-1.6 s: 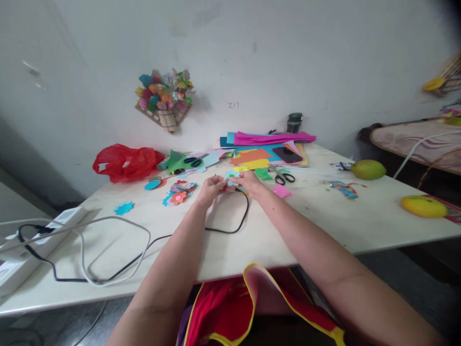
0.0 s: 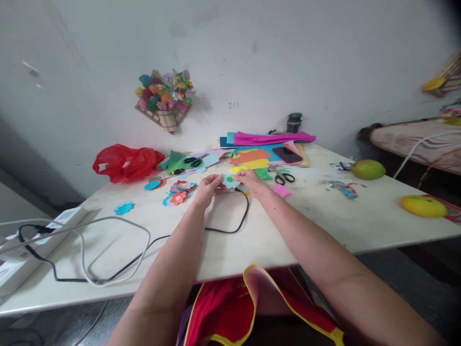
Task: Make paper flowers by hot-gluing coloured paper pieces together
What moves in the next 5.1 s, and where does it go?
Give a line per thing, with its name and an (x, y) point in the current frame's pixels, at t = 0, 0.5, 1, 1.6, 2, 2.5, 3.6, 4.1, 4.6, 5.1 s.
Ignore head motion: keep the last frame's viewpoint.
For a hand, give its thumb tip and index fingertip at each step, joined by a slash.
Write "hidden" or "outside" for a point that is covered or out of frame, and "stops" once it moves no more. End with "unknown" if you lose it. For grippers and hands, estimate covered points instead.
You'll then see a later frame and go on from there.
right hand: (230, 176)/(236, 179) (233, 175)/(238, 178) (235, 172)/(235, 172) (222, 177)/(217, 178) (223, 175)/(219, 178) (229, 173)/(225, 174) (234, 168)/(234, 175) (232, 174)/(239, 180) stops

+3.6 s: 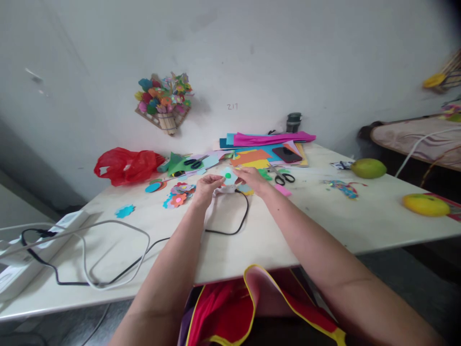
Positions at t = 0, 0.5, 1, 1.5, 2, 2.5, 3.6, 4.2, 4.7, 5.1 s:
left hand: (225, 179)/(221, 179) (227, 182)/(225, 179) (228, 184)/(226, 189) (228, 183)/(225, 189) (227, 182)/(225, 187) (227, 184)/(225, 187) (228, 181)/(227, 179) (228, 181)/(227, 183) stops
right hand: (233, 169)/(234, 176) (232, 175)/(239, 181) (231, 177)/(238, 183) (229, 178)/(240, 182) (228, 178)/(243, 181) (229, 178)/(241, 181) (234, 170)/(238, 176) (231, 173)/(241, 179) (231, 172)/(237, 180) (229, 177)/(233, 181)

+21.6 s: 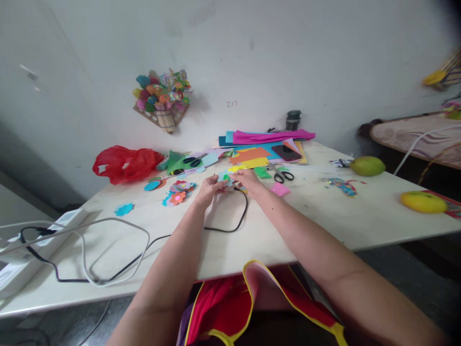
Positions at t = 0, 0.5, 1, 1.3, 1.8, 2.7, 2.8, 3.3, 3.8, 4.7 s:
left hand: (229, 181)/(227, 182) (229, 179)/(224, 183) (224, 175)/(221, 183) (224, 175)/(221, 183) (223, 172)/(221, 182) (222, 172)/(220, 181) (224, 173)/(220, 182) (215, 169)/(219, 178) (223, 180)/(220, 184) (222, 180)/(220, 183)

